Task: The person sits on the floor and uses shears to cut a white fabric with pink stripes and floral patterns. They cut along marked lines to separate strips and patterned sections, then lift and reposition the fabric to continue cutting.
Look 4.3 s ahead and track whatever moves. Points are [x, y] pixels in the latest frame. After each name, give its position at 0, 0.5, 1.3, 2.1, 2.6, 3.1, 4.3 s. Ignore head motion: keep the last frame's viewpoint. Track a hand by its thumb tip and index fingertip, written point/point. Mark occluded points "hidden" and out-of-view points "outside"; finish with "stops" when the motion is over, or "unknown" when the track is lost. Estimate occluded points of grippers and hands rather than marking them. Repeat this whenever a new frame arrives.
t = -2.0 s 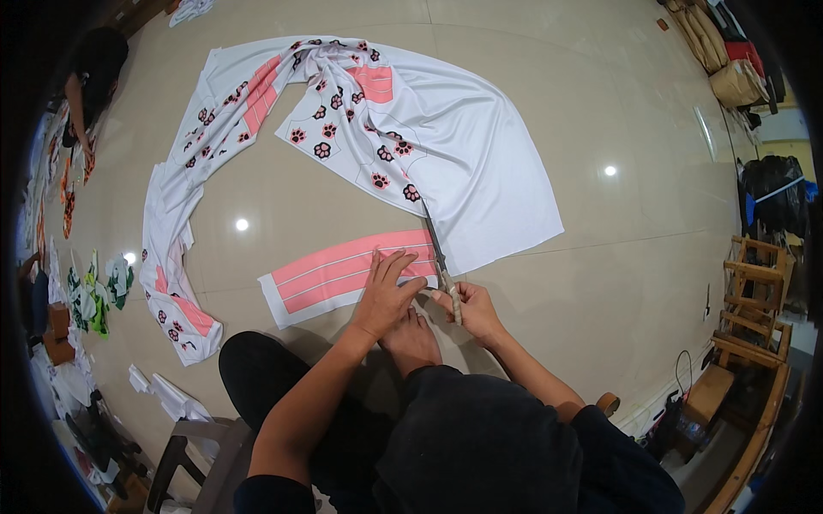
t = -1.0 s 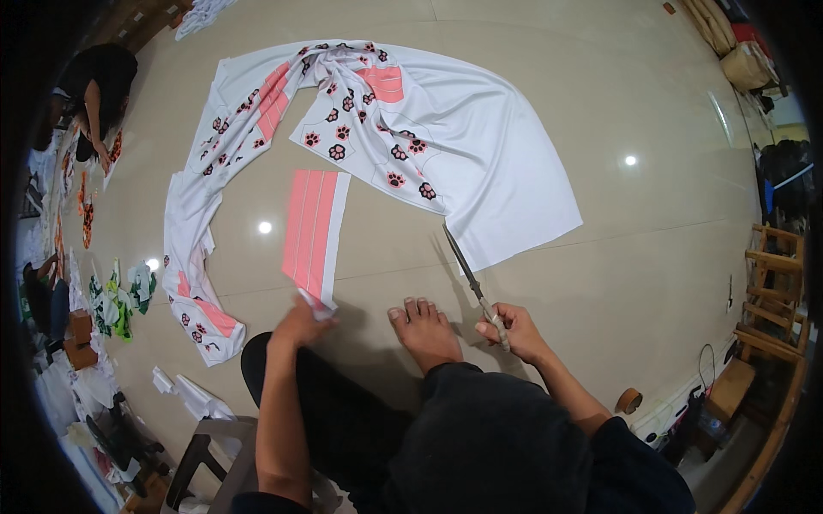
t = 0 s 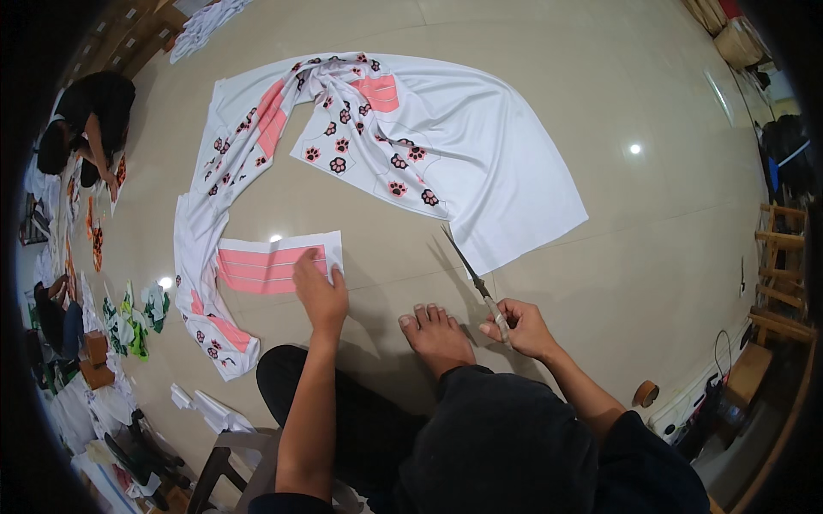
large metal shears: [481, 287] [469, 297] [442, 307] [429, 300] [426, 295] stops
pink striped fabric panel: [278, 266] [326, 267] stops
left hand: [335, 270]/[313, 249] [359, 262]/[330, 233] [385, 263]/[382, 260] [382, 259]/[398, 262] [391, 255]/[396, 262] [394, 257]/[398, 259] [398, 256]/[402, 261]
right hand: [482, 329]/[493, 325] [470, 338]/[487, 337] [451, 341]/[466, 345] [430, 327]/[443, 337] [427, 326]/[441, 336] stops

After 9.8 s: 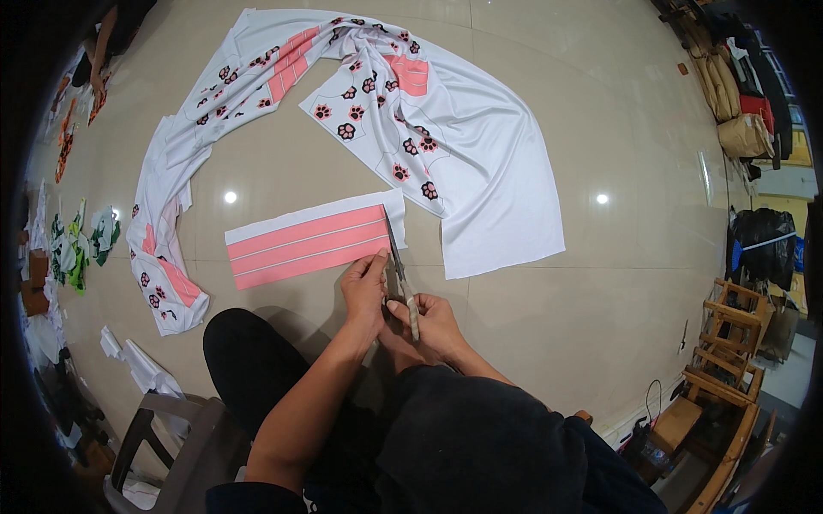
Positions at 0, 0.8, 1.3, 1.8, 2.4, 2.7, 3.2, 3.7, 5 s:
large metal shears: [400, 271] [399, 268] [399, 263] [398, 262] [398, 260] [398, 256] [399, 256] [399, 256] [434, 303]
pink striped fabric panel: [311, 240] [312, 241] [311, 241] [312, 242] [311, 241] [311, 242] [311, 242] [310, 242] [314, 208]
left hand: [384, 251]/[386, 261] [384, 253]/[385, 262] [384, 255]/[387, 262] [384, 255]/[387, 263] [384, 256]/[386, 263] [382, 256]/[387, 261] [381, 257]/[386, 259] [382, 257]/[385, 261] [345, 241]/[297, 201]
right hand: [391, 303]/[401, 314] [390, 299]/[401, 311] [390, 294]/[400, 308] [388, 293]/[399, 306] [388, 292]/[399, 304] [387, 286]/[396, 300] [389, 286]/[400, 299] [389, 288]/[400, 299] [441, 341]/[456, 343]

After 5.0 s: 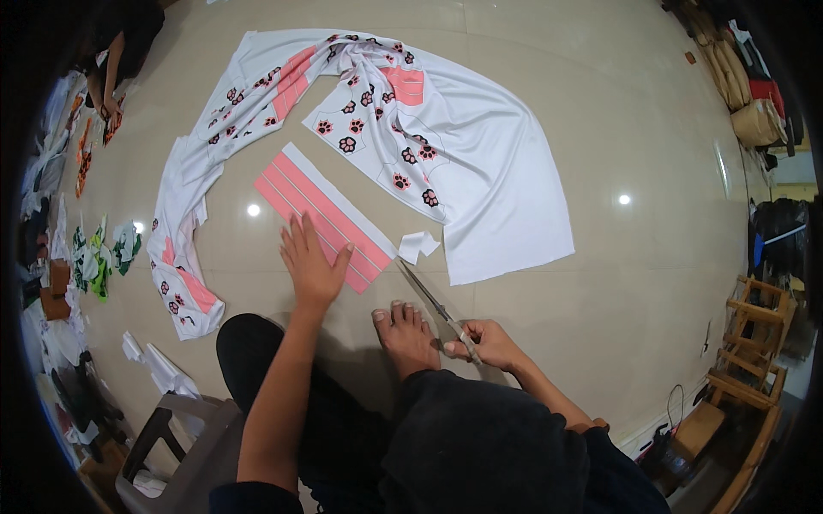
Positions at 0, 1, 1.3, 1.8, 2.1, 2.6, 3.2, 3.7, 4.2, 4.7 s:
large metal shears: [441, 310] [427, 293] [426, 293] [424, 293] [424, 293] [424, 293] [424, 292] [425, 294] [421, 287] [419, 286]
left hand: [353, 250]/[306, 212] [380, 278]/[374, 262] [381, 279]/[371, 264] [385, 277]/[376, 266] stops
right hand: [448, 347]/[464, 349] [435, 328]/[450, 329] [434, 329]/[449, 329] [432, 328]/[446, 329] [432, 326]/[445, 329] [432, 328]/[446, 329] [433, 329]/[447, 329] [436, 330]/[451, 331] [429, 323]/[446, 326] [428, 323]/[443, 325]

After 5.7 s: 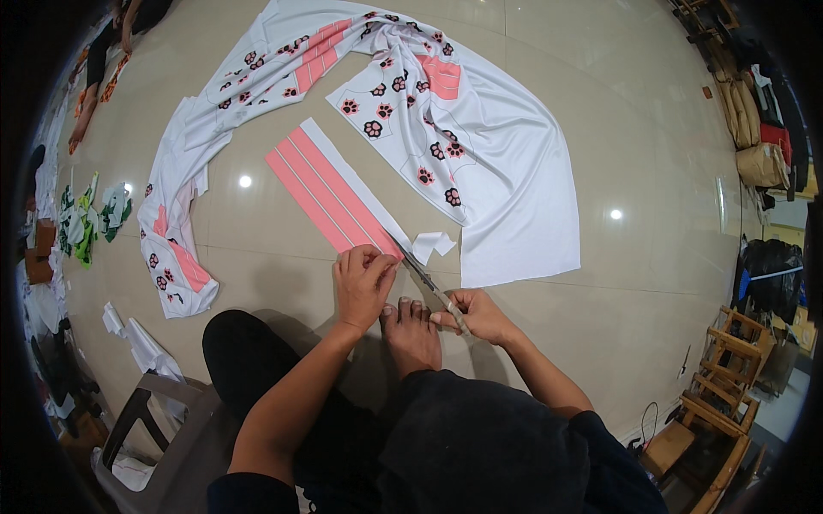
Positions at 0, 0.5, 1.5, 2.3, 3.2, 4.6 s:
large metal shears: [426, 279] [426, 279] [421, 270] [416, 264] [412, 259] [411, 255]
right hand: [433, 317]/[450, 320] [433, 316]/[450, 321] [428, 308]/[445, 313] [423, 301]/[441, 306] [418, 297]/[437, 301] [416, 293]/[433, 298]

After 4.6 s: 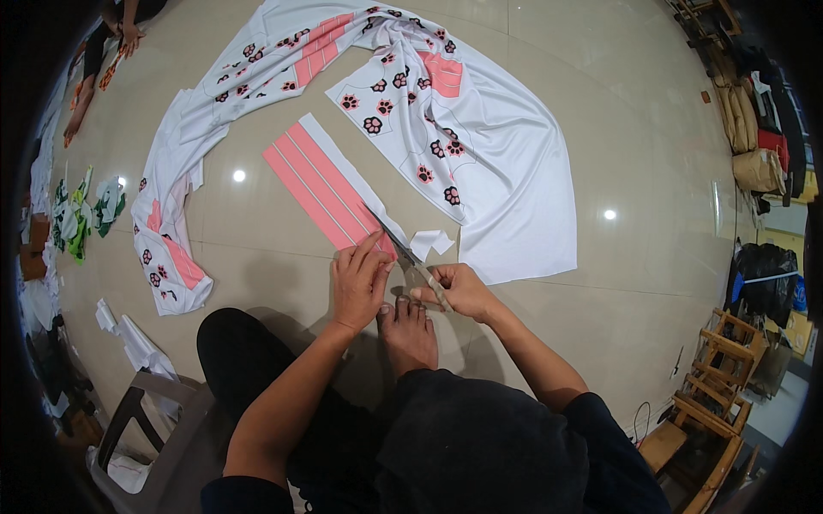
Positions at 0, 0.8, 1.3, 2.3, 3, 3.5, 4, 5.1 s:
large metal shears: [408, 253] [412, 256] [407, 250] [403, 246] [403, 244] [403, 243] [397, 238] [392, 232]
right hand: [413, 292]/[430, 297] [419, 296]/[442, 301] [414, 289]/[434, 292] [411, 284]/[439, 289] [411, 282]/[434, 288] [411, 283]/[437, 287] [404, 278]/[425, 280] [398, 271]/[420, 277]

